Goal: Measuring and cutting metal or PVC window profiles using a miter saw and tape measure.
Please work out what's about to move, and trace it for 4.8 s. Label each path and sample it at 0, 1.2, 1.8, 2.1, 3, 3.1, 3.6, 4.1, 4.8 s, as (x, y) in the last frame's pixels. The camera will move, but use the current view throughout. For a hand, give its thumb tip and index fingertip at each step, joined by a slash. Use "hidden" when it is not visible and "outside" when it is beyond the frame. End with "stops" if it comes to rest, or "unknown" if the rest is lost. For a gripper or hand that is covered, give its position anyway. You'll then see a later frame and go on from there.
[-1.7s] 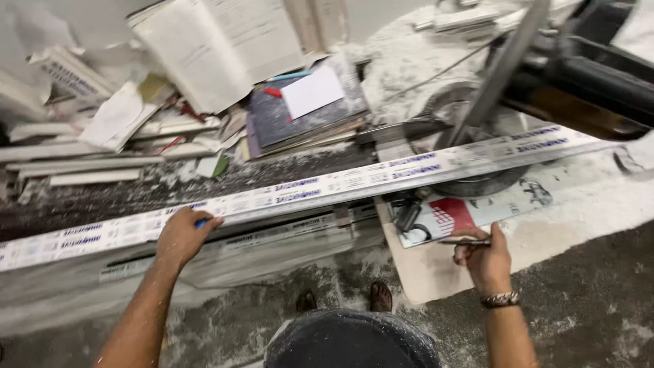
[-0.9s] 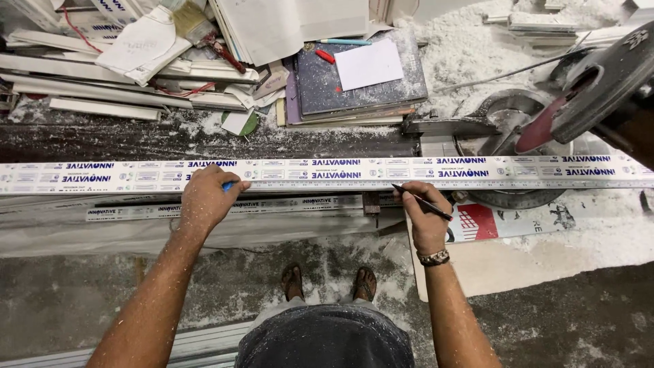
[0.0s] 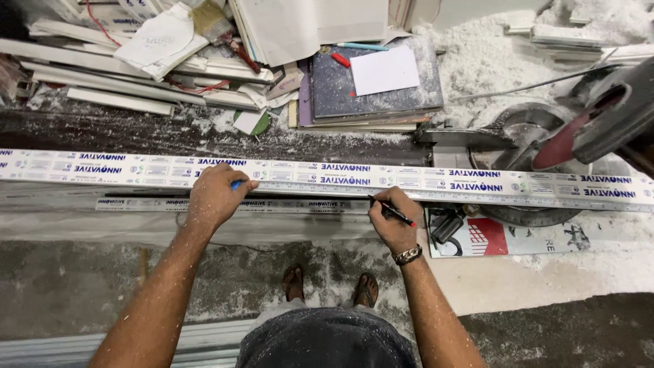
long white PVC profile with blue lettering: (322, 178) (322, 178) (322, 178) (322, 178) (322, 178) (322, 178) (322, 178) (353, 201) (354, 184)
blue tape measure: (236, 185) (236, 186) (236, 185) (235, 186) (320, 232) (328, 236) (386, 256) (472, 281) (484, 289)
black marker with red end: (393, 213) (388, 212) (392, 213) (405, 253) (405, 261) (405, 262) (405, 265) (504, 287) (609, 215)
left hand: (257, 184)/(244, 185) (258, 185)/(245, 185) (257, 185)/(245, 186) (256, 185)/(244, 185) (333, 242)/(326, 244) (342, 241)/(334, 244) (380, 231)/(382, 228) (265, 202)/(269, 167) (346, 194)/(340, 170)
right hand: (378, 202)/(379, 199) (372, 203)/(373, 201) (375, 205)/(376, 204) (383, 243)/(379, 245) (457, 253)/(446, 242) (449, 246)/(435, 238) (381, 257)/(386, 246) (490, 270)/(498, 281) (591, 203)/(575, 206)

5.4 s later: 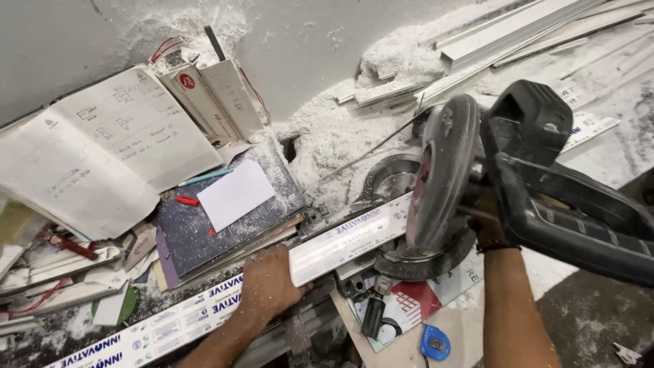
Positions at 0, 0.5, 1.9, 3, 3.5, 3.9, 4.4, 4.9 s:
long white PVC profile with blue lettering: (312, 258) (329, 251) (329, 255) (340, 248) stops
black marker with red end: hidden hidden (523, 212) (510, 232) (510, 235) (505, 243) (499, 251) (493, 270)
miter saw with black handle and red blade: (480, 174) (480, 174) (472, 175) (469, 179) (469, 181) (468, 184) (466, 186) (467, 195)
left hand: (310, 286)/(279, 264) (335, 286)/(294, 256) (347, 270)/(345, 235) (348, 271)/(349, 234) stops
right hand: (495, 164)/(478, 167) (510, 197)/(498, 193) (504, 180)/(538, 187) (500, 200)/(526, 209) (500, 201)/(523, 216) (500, 206)/(522, 219) (498, 213)/(517, 221) (493, 229)/(514, 227)

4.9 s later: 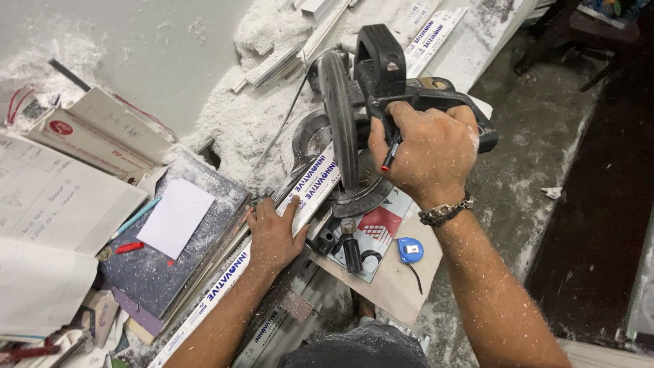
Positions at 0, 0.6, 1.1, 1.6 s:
long white PVC profile with blue lettering: (288, 209) (252, 264) stops
black marker with red end: (391, 153) (415, 156) (412, 179) (411, 188)
right hand: (375, 121)/(391, 114) (407, 131)/(409, 125) (404, 157)/(407, 149) (400, 164)/(406, 153)

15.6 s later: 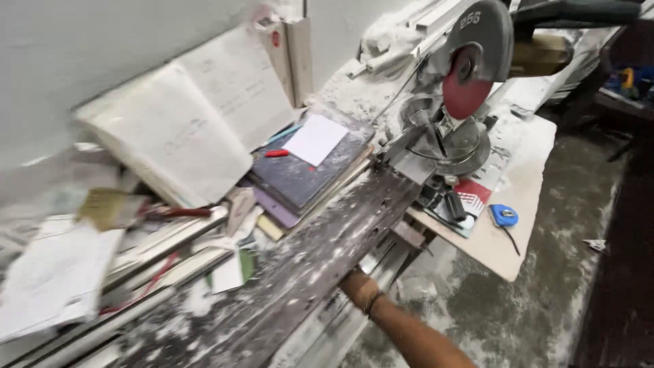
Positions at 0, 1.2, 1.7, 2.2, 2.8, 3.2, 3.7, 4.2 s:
black marker with red end: hidden hidden hidden hidden (495, 291) (484, 272) (471, 251) (459, 229)
short mitered white PVC profile: hidden (506, 63) (489, 83) (546, 151) (439, 309) (426, 277) (378, 276) (338, 236)
right hand: (351, 288)/(338, 282) (498, 120)/(488, 100) (466, 123)/(447, 102) (551, 181)/(509, 158) (496, 308)/(459, 265) (444, 281)/(437, 251) (413, 221)/(400, 252) (445, 193)/(416, 213)

